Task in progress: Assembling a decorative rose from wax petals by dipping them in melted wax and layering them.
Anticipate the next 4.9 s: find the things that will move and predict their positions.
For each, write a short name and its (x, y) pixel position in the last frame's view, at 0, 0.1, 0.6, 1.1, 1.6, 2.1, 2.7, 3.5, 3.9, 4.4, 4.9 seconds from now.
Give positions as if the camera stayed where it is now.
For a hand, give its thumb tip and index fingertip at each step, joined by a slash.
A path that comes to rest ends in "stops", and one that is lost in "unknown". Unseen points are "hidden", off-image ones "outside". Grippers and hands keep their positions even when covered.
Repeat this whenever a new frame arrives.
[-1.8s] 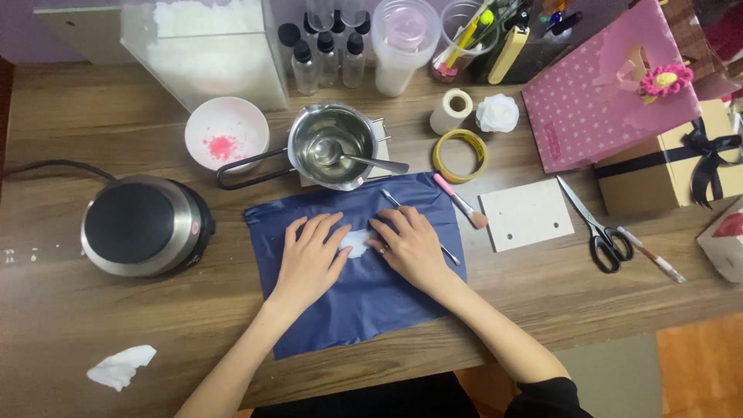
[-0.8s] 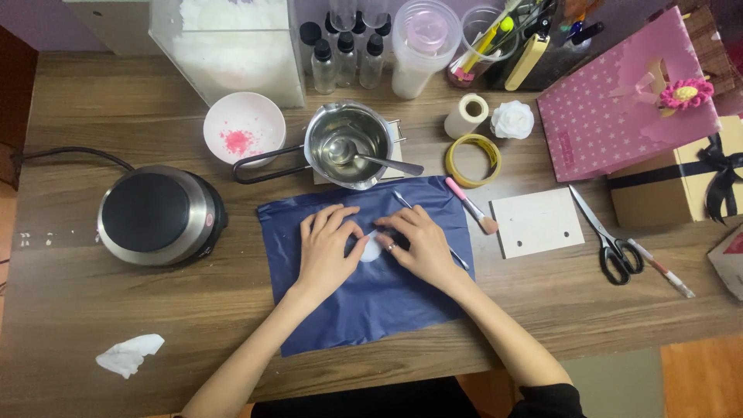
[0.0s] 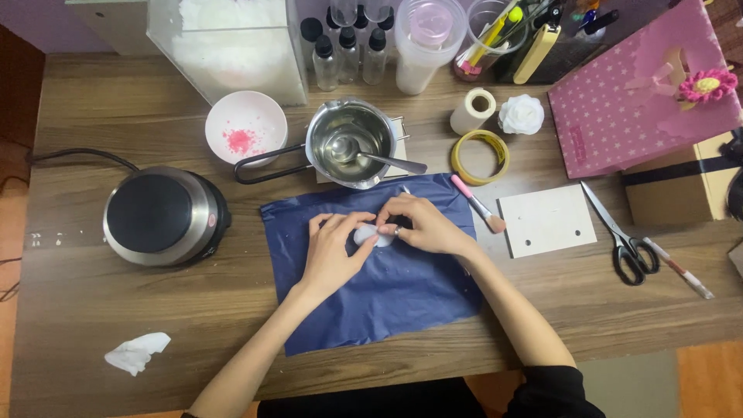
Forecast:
white wax petal: (371, 236) (371, 235) (367, 232) (358, 228) (375, 257) (372, 250) stops
white wax rose: (521, 115) (521, 115) (521, 115) (521, 115) (521, 115) (518, 114) (524, 154) (368, 147) (342, 145) (343, 150) (349, 152)
metal spoon: (375, 158) (375, 158) (375, 158) (375, 158) (375, 158) (375, 158) (375, 158) (313, 143) stops
left hand: (373, 239)/(374, 220) (373, 239)/(373, 220) (366, 232)/(369, 226) (361, 232)/(359, 222) (376, 253)/(381, 246) (354, 236)/(354, 206) (402, 195)/(403, 185) (307, 128)/(306, 132) (287, 139)/(288, 142) (288, 132)/(284, 129) (287, 139)/(275, 129)
right hand: (375, 231)/(381, 229) (374, 231)/(380, 229) (375, 229)/(375, 224) (366, 231)/(366, 229) (547, 126)/(549, 117) (536, 113)/(541, 108) (548, 147)/(540, 153) (400, 146)/(395, 136) (366, 139)/(368, 136) (367, 145)/(370, 142) (371, 149)/(376, 144)

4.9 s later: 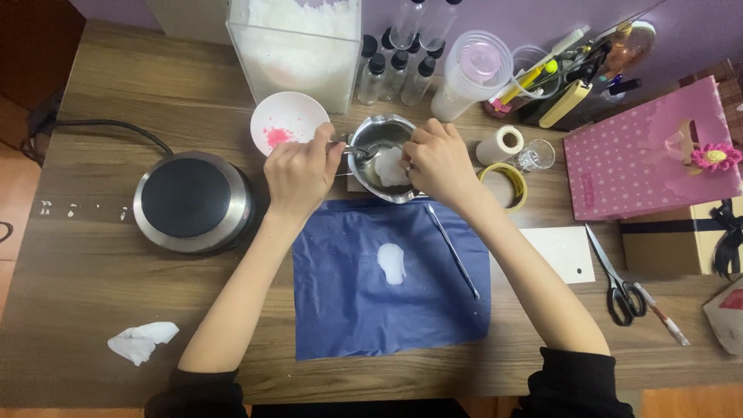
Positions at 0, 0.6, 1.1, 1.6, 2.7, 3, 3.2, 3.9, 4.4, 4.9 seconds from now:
white wax rose: (391, 166) (393, 173) (396, 175) (395, 175) (391, 175) (392, 174) (394, 174) (408, 151) (412, 140) (421, 130)
metal spoon: (355, 151) (363, 149) (369, 151) (370, 150) (371, 150) (372, 151) (374, 151) (364, 149) (361, 152) (371, 175)
left hand: (341, 145)/(329, 134) (358, 151)/(343, 144) (367, 158)/(352, 146) (368, 157)/(352, 148) (368, 158)/(352, 150) (367, 160)/(351, 152) (367, 160)/(350, 152) (348, 148)/(330, 144) (343, 145)/(328, 148) (366, 195)/(368, 191)
right hand: (405, 166)/(411, 162) (406, 173)/(412, 167) (405, 173)/(411, 165) (404, 172)/(410, 163) (394, 171)/(397, 164) (404, 173)/(402, 162) (404, 171)/(405, 162) (430, 153)/(431, 147) (426, 134)/(427, 138) (424, 147)/(429, 148)

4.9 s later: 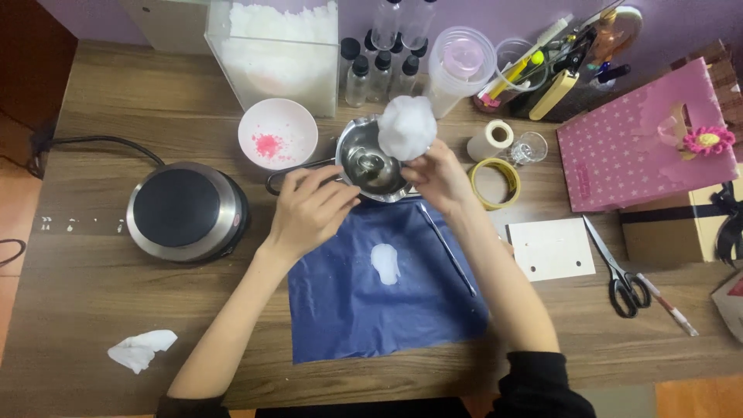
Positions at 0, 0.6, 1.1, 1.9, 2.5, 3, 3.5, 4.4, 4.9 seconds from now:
white wax rose: (406, 128) (430, 123) (450, 145) (432, 193) (433, 199) (426, 190) (428, 191) (426, 199) (424, 201)
metal spoon: (354, 174) (362, 179) (388, 169) stops
left hand: (355, 195)/(356, 191) (342, 198)/(344, 190) (365, 211)/(355, 179) (430, 206)/(424, 183) (430, 213)/(424, 181) (418, 202)/(410, 171) (421, 200)/(417, 173) (434, 216)/(431, 184) (429, 213)/(436, 186)
right hand: (413, 145)/(418, 145) (407, 151)/(413, 130) (440, 158)/(461, 120) (429, 194)/(434, 190) (455, 192)/(451, 187) (445, 181)/(447, 177) (436, 186)/(435, 185) (420, 199)/(430, 200) (430, 197)/(430, 196)

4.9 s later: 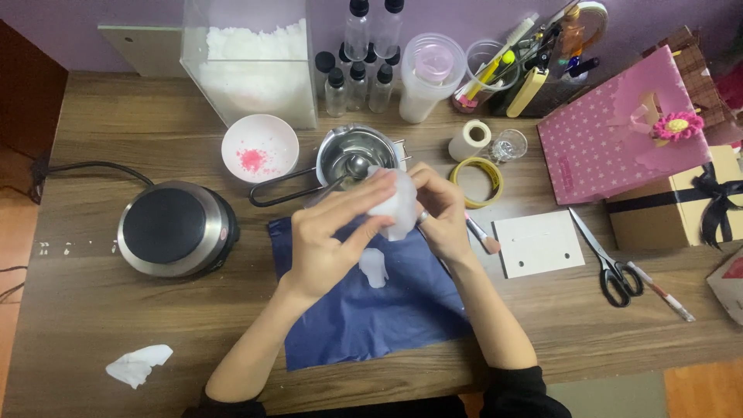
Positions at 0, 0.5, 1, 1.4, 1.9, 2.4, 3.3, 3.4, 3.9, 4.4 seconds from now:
white wax petal: (373, 267) (373, 267) (373, 267) (373, 267) (373, 267) (373, 267) (373, 267) (373, 267) (372, 272) (395, 235)
white wax rose: (392, 204) (390, 187) (335, 157) (341, 164) (349, 191) (320, 199) (329, 263) (331, 262) (330, 262) (349, 248)
metal spoon: (342, 180) (342, 180) hidden hidden hidden (362, 174) (341, 187) stops
left hand: (396, 215)/(398, 190) (374, 189)/(382, 177) (320, 166)/(321, 143) (324, 168)/(325, 141) (327, 187)/(332, 164) (300, 201)/(304, 179) (312, 265)/(320, 247) (315, 264)/(324, 246) (297, 250)/(322, 239) (337, 248)/(350, 229)
right hand: (400, 200)/(403, 199) (430, 189)/(450, 204) (370, 181)/(377, 189) (389, 179)/(386, 173) (388, 190)/(398, 191) (373, 172)/(379, 168) (384, 261)/(377, 242) (378, 262)/(374, 241) (370, 262)/(374, 255) (395, 223)/(398, 214)

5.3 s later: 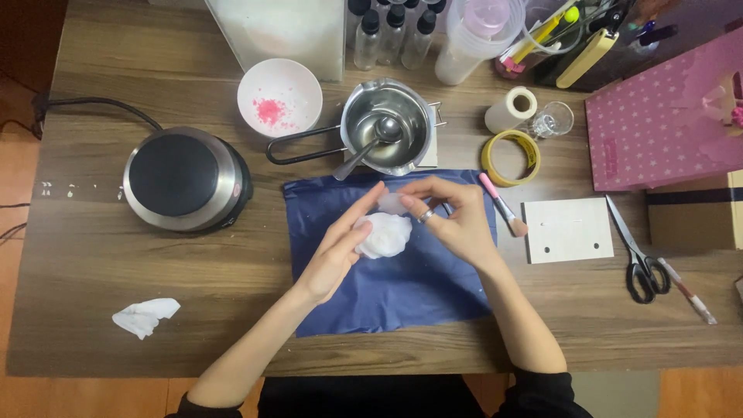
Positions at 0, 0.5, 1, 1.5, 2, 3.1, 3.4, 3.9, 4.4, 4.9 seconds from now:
white wax petal: (394, 203) (385, 214) (390, 213) (391, 217) (391, 216) (392, 228) (399, 211) (418, 124) (401, 126) (391, 128)
white wax rose: (382, 235) (381, 232) (384, 232) (383, 234) (382, 234) (385, 243) (382, 239) (361, 224) (339, 206) (333, 199)
left hand: (370, 223)/(382, 184) (367, 219)/(388, 202) (372, 218)/(391, 199) (373, 226)/(389, 215) (370, 218)/(391, 216) (383, 235)/(396, 226) (376, 228)/(394, 202) (346, 208)/(365, 175) (321, 194)/(336, 161) (318, 185)/(324, 148)
right hand: (399, 199)/(397, 191) (394, 208)/(390, 204) (397, 212)/(390, 204) (403, 217)/(397, 210) (405, 221)/(401, 210) (401, 226)/(400, 223) (401, 205)/(397, 206) (418, 118)/(421, 116) (408, 124)/(411, 120) (399, 124)/(402, 123)

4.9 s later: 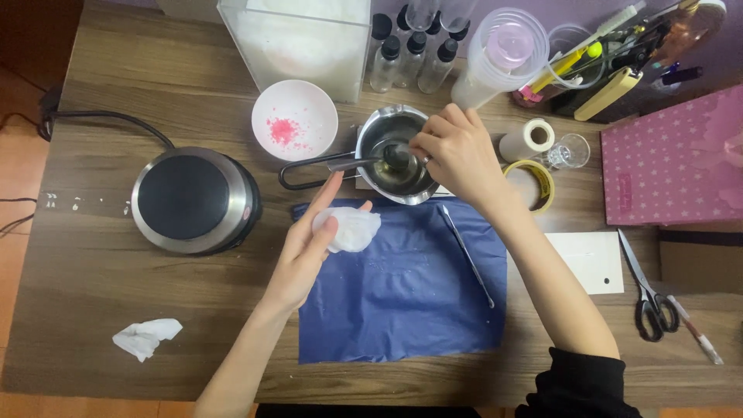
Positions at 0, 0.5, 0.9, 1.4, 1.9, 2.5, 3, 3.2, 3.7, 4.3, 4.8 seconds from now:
white wax petal: (406, 153) (407, 158) (417, 148) (432, 143) (433, 149) (432, 194) (423, 245) (425, 259) (414, 269) (414, 268) (412, 262)
white wax rose: (347, 229) (352, 231) (349, 231) (345, 245) (360, 237) (381, 243) (401, 269) (404, 274) stops
left hand: (332, 216)/(339, 175) (334, 220)/(341, 175) (332, 220)/(337, 178) (328, 233)/(341, 236) (346, 224)/(362, 221) (367, 230)/(380, 208) (392, 263)/(386, 199) (395, 276)/(399, 208) (397, 277)/(418, 248) (395, 279)/(416, 251) (389, 268)/(405, 253)
right hand: (415, 149)/(418, 148) (416, 170)/(418, 162) (424, 146)/(427, 143) (440, 134)/(439, 138) (449, 137)/(445, 143) (453, 184)/(446, 185) (437, 243)/(435, 241) (441, 259)/(437, 257) (439, 276)/(437, 274) (432, 272)/(427, 269) (438, 268)/(429, 264)

